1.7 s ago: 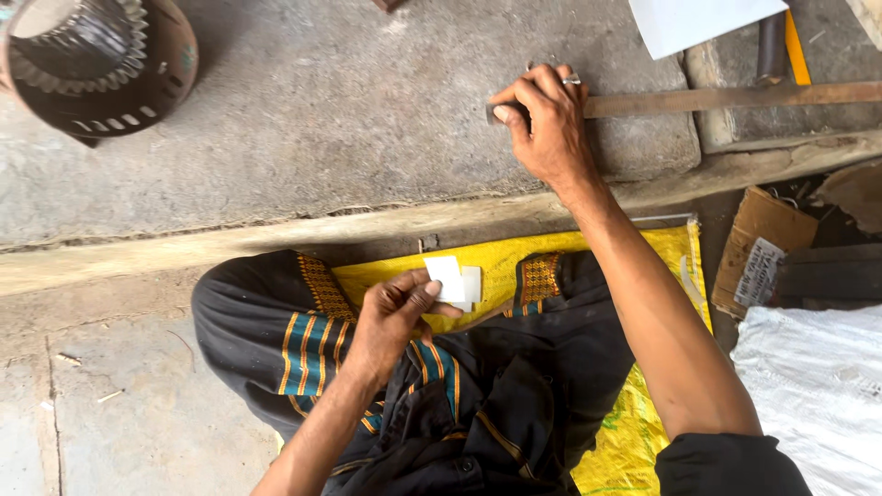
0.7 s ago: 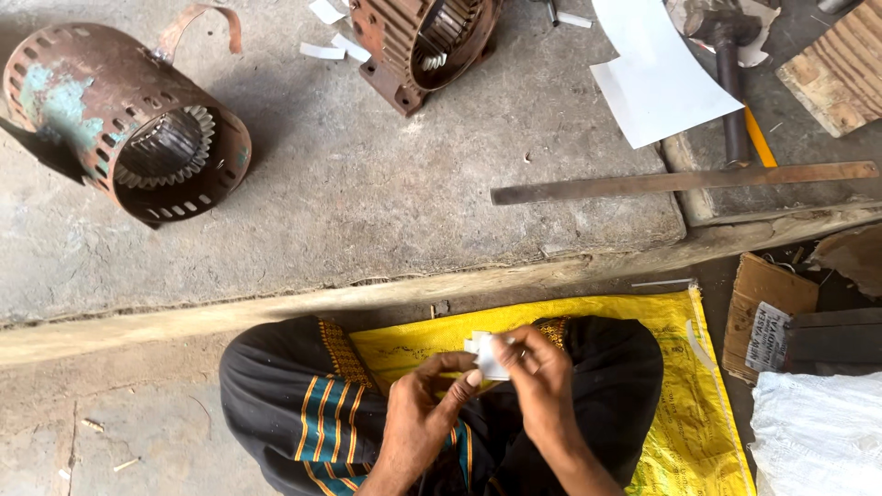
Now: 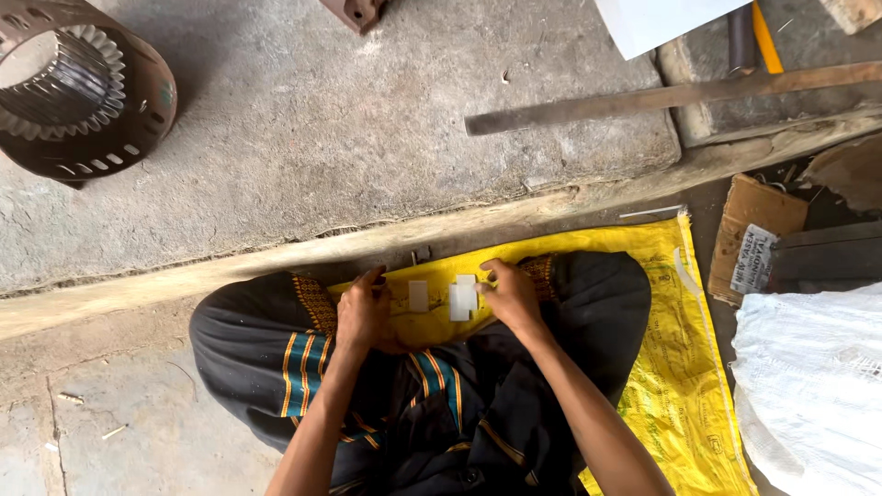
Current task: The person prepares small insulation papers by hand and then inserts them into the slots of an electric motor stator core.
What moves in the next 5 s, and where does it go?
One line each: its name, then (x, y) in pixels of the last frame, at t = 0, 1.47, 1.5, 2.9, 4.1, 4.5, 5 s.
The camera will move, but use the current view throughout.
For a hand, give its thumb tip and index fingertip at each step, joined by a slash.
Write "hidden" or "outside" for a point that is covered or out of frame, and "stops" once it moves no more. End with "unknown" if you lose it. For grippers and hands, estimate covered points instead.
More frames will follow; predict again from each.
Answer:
small white insulation paper: (460, 302) (472, 336) (474, 337) (471, 333) (473, 342) (479, 349) (481, 354)
left hand: (387, 288)/(383, 265) (457, 329)/(461, 314) (457, 328)/(461, 316) (440, 315)/(454, 302) (462, 339)/(462, 317) (462, 346)/(469, 322) (466, 347)/(468, 328)
right hand: (476, 283)/(485, 263) (490, 318)/(489, 303) (490, 317)/(490, 303) (486, 320)/(486, 289) (488, 338)/(488, 316) (493, 338)/(497, 321) (491, 339)/(497, 326)

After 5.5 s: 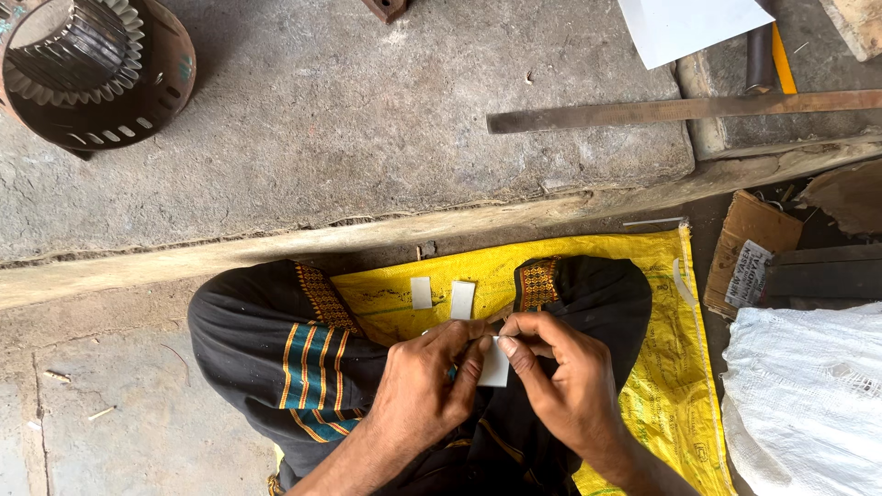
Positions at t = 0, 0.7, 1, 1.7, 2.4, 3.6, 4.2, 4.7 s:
left hand: (481, 347)/(483, 336) (463, 342)/(483, 329) (473, 342)/(472, 331) (472, 350)/(475, 337) (480, 343)/(483, 335) (487, 360)/(487, 336) (488, 361)/(491, 344) (483, 345)/(486, 333)
right hand: (504, 343)/(506, 330) (514, 331)/(507, 325) (514, 338)/(510, 315) (503, 340)/(506, 302) (511, 343)/(508, 333) (513, 352)/(514, 335) (514, 350)/(514, 339) (513, 345)/(507, 332)

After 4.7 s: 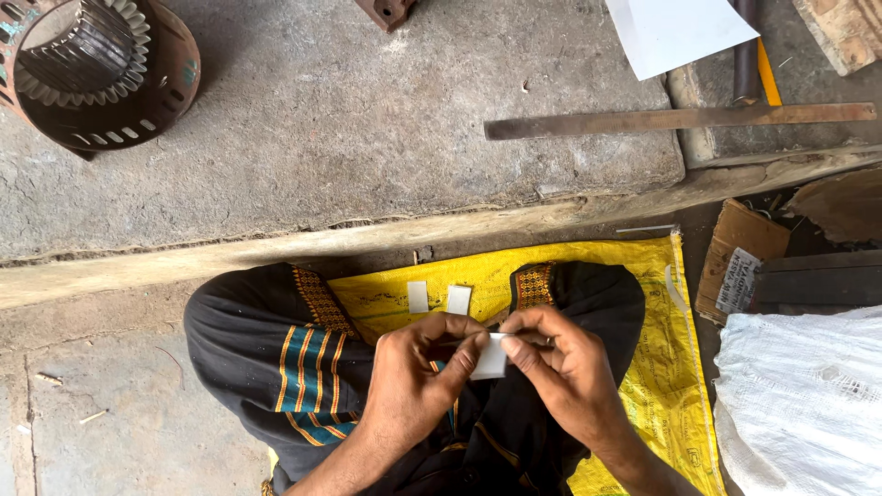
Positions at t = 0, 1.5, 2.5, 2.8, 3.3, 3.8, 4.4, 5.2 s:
long steel ruler: (681, 118) (681, 118) (681, 118) (674, 111) (676, 110) (661, 103) (654, 99) (687, 117)
small white insulation paper: (488, 355) (481, 337) (468, 169) (470, 169) (463, 168) (462, 168) (465, 165) (481, 162)
left hand: (480, 345)/(482, 333) (474, 329)/(476, 318) (475, 198)/(481, 170) (489, 212)/(484, 167) (491, 211)/(486, 164) (492, 211)/(484, 165) (492, 211)/(483, 166) (472, 201)/(474, 153)
right hand: (508, 346)/(503, 333) (517, 328)/(507, 303) (528, 141)/(530, 123) (502, 146)/(506, 125) (490, 161)/(494, 146) (486, 153)/(482, 145) (483, 140)/(479, 128) (499, 147)/(500, 142)

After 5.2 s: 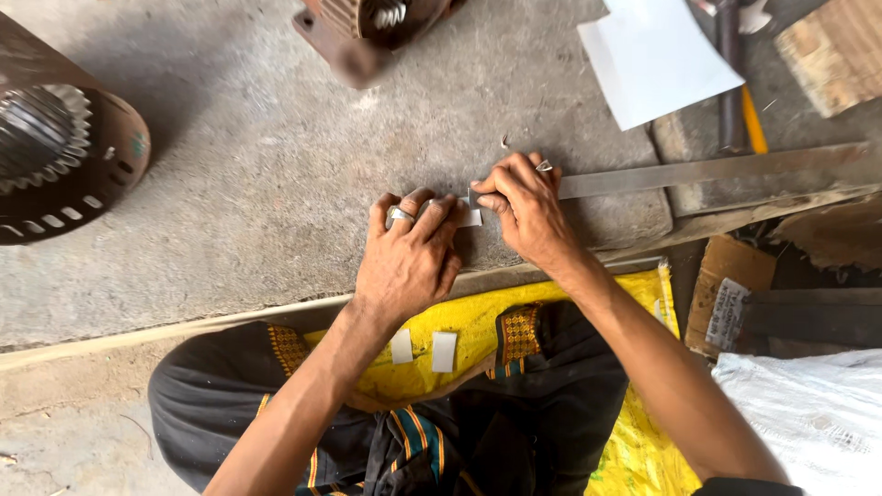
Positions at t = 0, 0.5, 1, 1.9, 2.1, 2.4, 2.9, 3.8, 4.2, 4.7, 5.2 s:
long steel ruler: (671, 175) (654, 177) (678, 177) (713, 192) (713, 192) (713, 192) (713, 192) (776, 229) (710, 260) (432, 242) (271, 205)
small white insulation paper: (463, 215) (456, 205) (461, 214) (450, 242) (454, 270) (456, 313) (415, 311) (434, 329) (443, 337) (196, 266) (212, 246)
left hand: (455, 255)/(455, 206) (458, 252)/(455, 196) (460, 258)/(457, 208) (462, 268)/(442, 224) (454, 282)/(462, 271) (462, 333)/(464, 322) (432, 311)/(428, 302) (450, 308)/(452, 297) (450, 336)/(448, 329) (196, 256)/(180, 244) (275, 285)/(229, 244)
right hand: (481, 197)/(482, 192) (493, 214)/(480, 206) (489, 193)/(495, 183) (465, 246)/(477, 225) (478, 274)/(489, 261) (485, 308)/(492, 311) (504, 269)/(502, 260) (635, 259)/(607, 255) (597, 285)/(559, 274) (330, 260)/(304, 247) (225, 229)/(220, 208)

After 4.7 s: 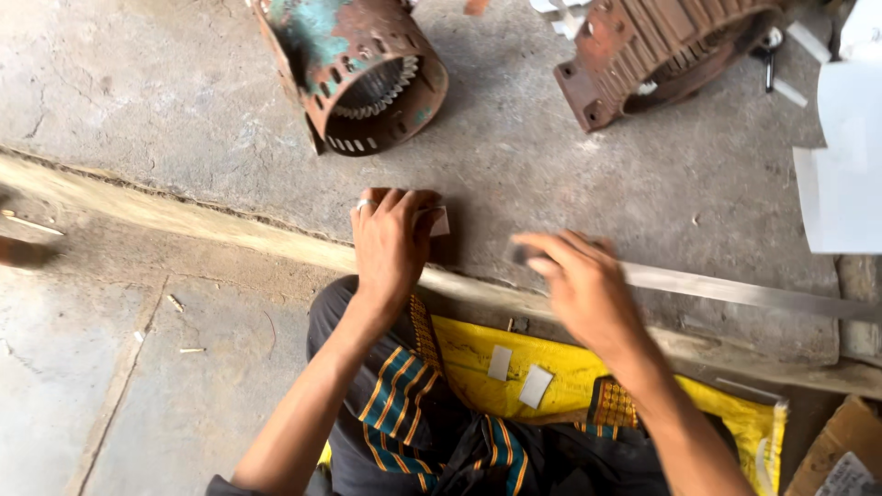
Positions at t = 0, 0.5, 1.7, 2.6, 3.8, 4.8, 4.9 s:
long steel ruler: (710, 288) (596, 219) (642, 254) (651, 236) (724, 280) (746, 296) (746, 296)
small white insulation paper: (433, 222) (434, 212) (446, 218) (446, 215) (444, 221) (464, 257) (462, 249)
left hand: (437, 215)/(431, 201) (465, 264)/(453, 217) (466, 272)/(441, 219) (449, 228)/(449, 204) (439, 258)/(414, 239) (451, 266)/(447, 250) (455, 256)/(446, 237)
right hand: (537, 266)/(523, 246) (456, 205)/(459, 188) (468, 196)/(465, 187) (492, 225)/(474, 221) (509, 228)/(503, 215) (483, 255)/(480, 248) (479, 246)/(479, 238)

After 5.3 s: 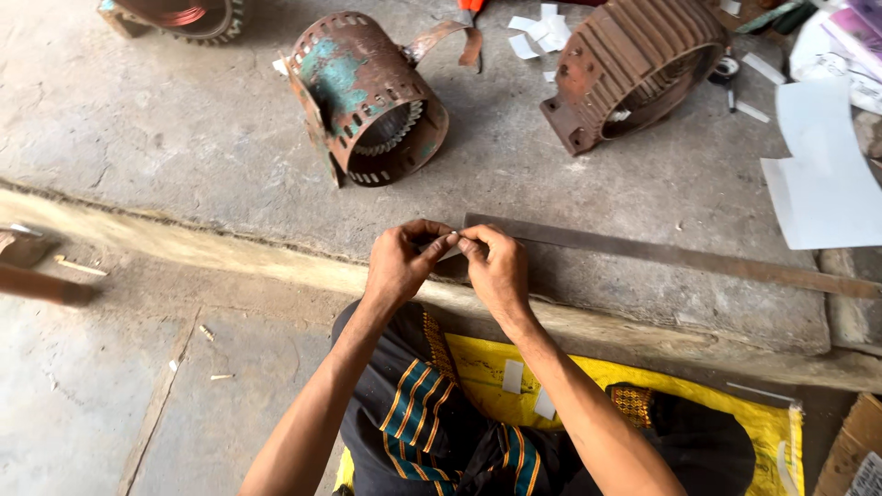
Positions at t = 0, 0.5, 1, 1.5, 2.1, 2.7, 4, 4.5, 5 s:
long steel ruler: (671, 255) (671, 255) (642, 244) (619, 226) (646, 217) (646, 217) (595, 222) (586, 224) (586, 229)
small white insulation paper: (448, 248) (441, 235) (420, 219) (434, 221) (440, 227) (437, 239) (422, 232) stops
left hand: (453, 239)/(447, 232) (444, 223)/(437, 222) (436, 238)/(429, 219) (451, 249)/(434, 216) (450, 237)/(434, 198) (440, 253)/(435, 219) (457, 267)/(439, 230) stops
right hand: (460, 240)/(460, 237) (474, 235)/(481, 216) (477, 217)/(477, 203) (465, 198)/(466, 186) (448, 212)/(453, 207) (443, 225)/(443, 213) (449, 200)/(456, 182) (452, 207)/(453, 202) (448, 219)/(455, 216)

